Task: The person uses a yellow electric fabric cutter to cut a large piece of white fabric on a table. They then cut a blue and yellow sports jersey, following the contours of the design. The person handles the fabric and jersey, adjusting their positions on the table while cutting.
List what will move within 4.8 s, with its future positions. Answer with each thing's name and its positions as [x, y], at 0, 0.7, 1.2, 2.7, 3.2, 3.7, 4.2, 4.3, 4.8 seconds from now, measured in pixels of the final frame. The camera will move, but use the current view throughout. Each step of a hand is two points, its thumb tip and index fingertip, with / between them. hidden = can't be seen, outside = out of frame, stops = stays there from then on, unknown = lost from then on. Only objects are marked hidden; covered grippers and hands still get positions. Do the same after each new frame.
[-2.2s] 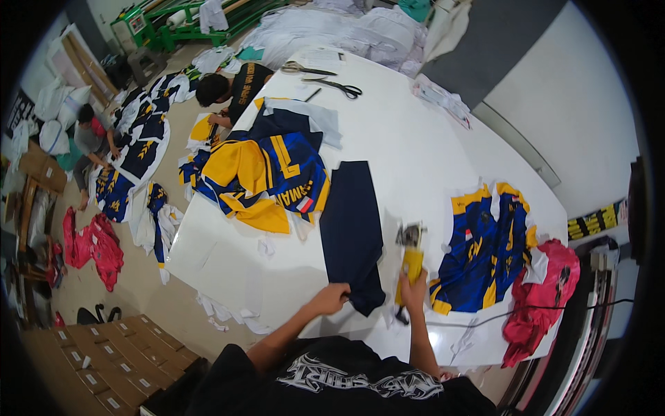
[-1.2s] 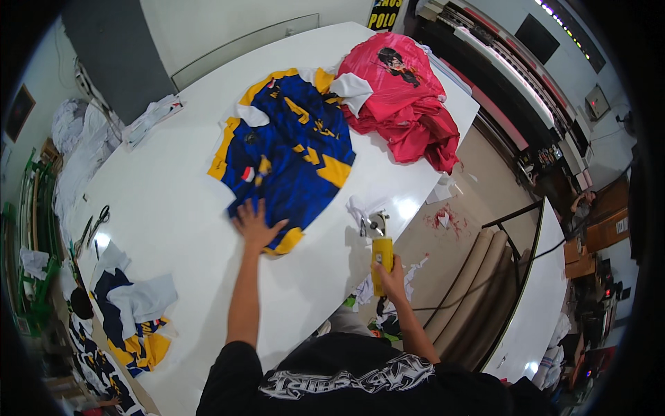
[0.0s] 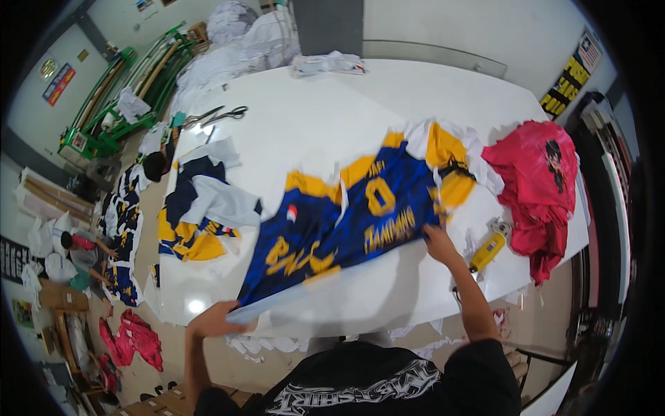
yellow electric fabric cutter: [489, 249] [489, 249] [489, 249] [489, 249] [489, 249] [485, 245] [494, 254] [496, 264] [459, 288]
blue and yellow BMJ jersey front panel: [294, 248] [217, 115] [278, 129] [308, 167] [306, 190] [301, 195] [304, 192] stops
blue number 9 jersey back panel with yellow sleeve: [387, 202] [437, 82] [455, 90] [428, 149] [431, 166] stops
left hand: [247, 325]/[239, 318] [89, 98]/[85, 78] [176, 190]/[175, 167] [282, 240]/[262, 219] [281, 269]/[261, 250] [271, 282]/[249, 271] [310, 245]/[289, 228] [304, 251]/[283, 234] [292, 251]/[269, 236]
right hand: [427, 239]/[424, 232] [534, 47]/[531, 41] [553, 141]/[551, 128] [417, 230]/[418, 213] [430, 253]/[435, 238] [484, 240]/[486, 250] [493, 250]/[487, 253] [498, 263]/[491, 265] [457, 299]/[458, 293]

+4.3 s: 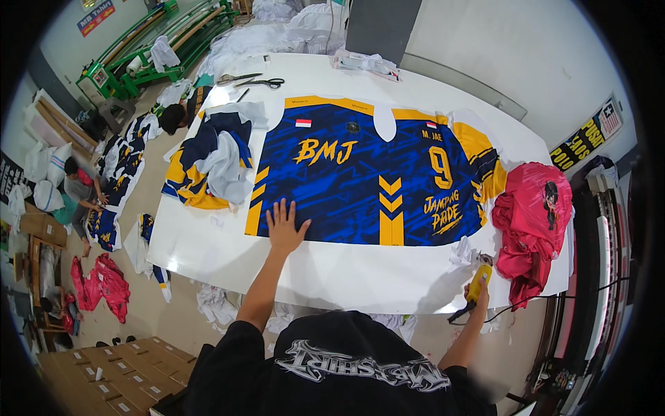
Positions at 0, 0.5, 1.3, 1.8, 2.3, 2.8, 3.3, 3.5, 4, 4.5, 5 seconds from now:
yellow electric fabric cutter: [480, 278] [446, 285] [401, 298] [398, 290] [398, 278] [400, 271] [401, 254] [401, 242] [400, 213] [399, 187] [396, 164]
right hand: [481, 277]/[474, 279] [441, 297]/[441, 294] [393, 318]/[411, 309] [389, 309]/[410, 296] [389, 297]/[407, 288] [393, 290]/[409, 281] [395, 273]/[411, 265] [396, 261]/[412, 253] [397, 232]/[411, 227] [396, 207]/[410, 202] [393, 182]/[409, 177]

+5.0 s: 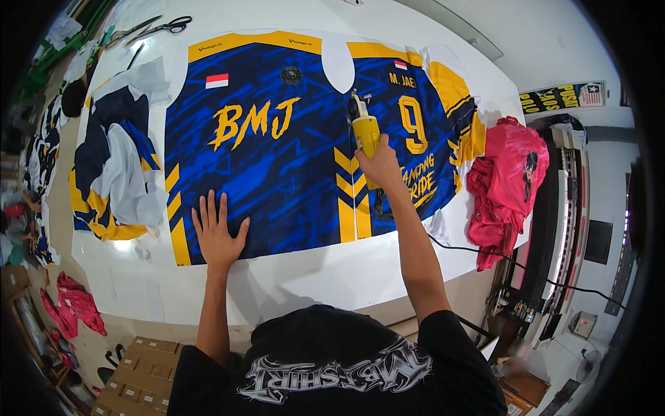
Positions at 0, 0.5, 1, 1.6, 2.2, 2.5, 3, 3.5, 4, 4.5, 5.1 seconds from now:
yellow electric fabric cutter: [365, 131] [363, 107] [363, 92] [376, 106] [369, 103] [361, 97] [347, 81] [341, 61] [344, 44] [385, 45] [378, 235]
blue and yellow BMJ jersey front panel: [258, 144] [258, 144] [258, 144] [258, 144] [258, 144] [258, 144] [258, 144] [258, 144] [258, 144] [259, 144] [235, 206]
right hand: [358, 151]/[378, 142] [356, 126]/[377, 117] [362, 113]/[378, 101] [384, 125]/[389, 102] [377, 123]/[383, 101] [366, 118]/[375, 98] [346, 101]/[364, 87] [335, 78]/[358, 69] [334, 57]/[358, 51] [378, 56]/[394, 56] [377, 256]/[387, 233]

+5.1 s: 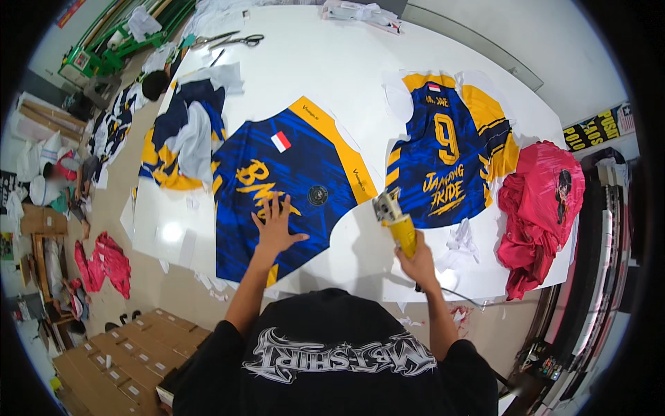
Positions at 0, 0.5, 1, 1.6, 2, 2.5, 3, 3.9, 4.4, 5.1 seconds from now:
yellow electric fabric cutter: [402, 231] [380, 280] [379, 264] [377, 227] [376, 206] [367, 174] [360, 156] [327, 103] [447, 161] [436, 265]
blue and yellow BMJ jersey front panel: [283, 191] [279, 202] [280, 203] [282, 204] [282, 205] [282, 206] [280, 204] [279, 205] [311, 203] [300, 158]
left hand: [306, 241]/[288, 198] [280, 262]/[269, 212] unknown
right hand: [399, 251]/[412, 232] [375, 298]/[392, 283] [372, 281]/[390, 269] [372, 246]/[390, 232] [374, 225]/[390, 210] [368, 194]/[382, 178] [363, 175]/[375, 158] [334, 119]/[346, 103] [441, 173]/[450, 165] [427, 270]/[436, 263]

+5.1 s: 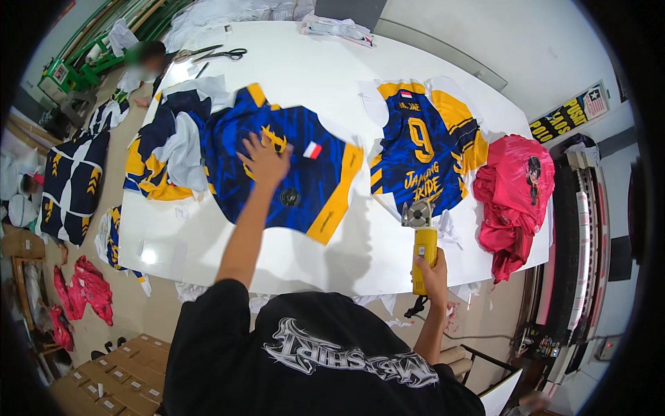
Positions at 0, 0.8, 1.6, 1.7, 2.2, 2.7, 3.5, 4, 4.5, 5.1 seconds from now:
yellow electric fabric cutter: [424, 248] [371, 282] [359, 268] [357, 264] [339, 249] [322, 232] [305, 211] [302, 202] [323, 197] [401, 245]
blue and yellow BMJ jersey front panel: [279, 166] [255, 186] [256, 193] [256, 193] hidden hidden [268, 196] [270, 197] [270, 194] [192, 139]
left hand: [288, 150]/[256, 136] [263, 278]/[248, 227] stops
right hand: [416, 254]/[423, 247] [375, 293]/[387, 274] [366, 278]/[378, 256] [364, 274]/[375, 252] [353, 260]/[365, 242] [341, 245]/[356, 230] [328, 226]/[348, 217] [326, 218]/[347, 211] [343, 206]/[366, 202] [410, 247]/[417, 249]

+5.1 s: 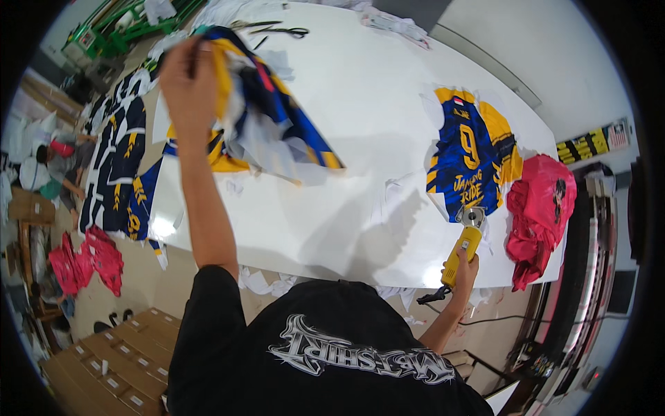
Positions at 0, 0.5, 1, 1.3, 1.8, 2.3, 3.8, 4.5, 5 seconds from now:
yellow electric fabric cutter: [465, 243] [491, 267] [505, 260] [500, 252] [499, 243] [510, 244] stops
blue and yellow BMJ jersey front panel: [265, 109] [223, 124] stops
blue number 9 jersey back panel with yellow sleeve: [470, 152] [470, 152] [470, 153] [424, 142] [333, 131] [331, 181] [351, 90] [336, 102] [345, 113]
left hand: [204, 44]/[203, 40] [375, 194]/[368, 163] [450, 204]/[449, 182] [380, 169]/[372, 142] [308, 188]/[306, 180] [275, 275]/[266, 268] [268, 163]/[273, 144] unknown
right hand: [460, 247]/[462, 250] [464, 270]/[464, 274] [477, 262]/[474, 266] [474, 260]/[471, 264] [480, 246]/[487, 251] [425, 222]/[426, 222] [482, 192]/[479, 180] [458, 196]/[463, 183] [463, 211]/[468, 202]

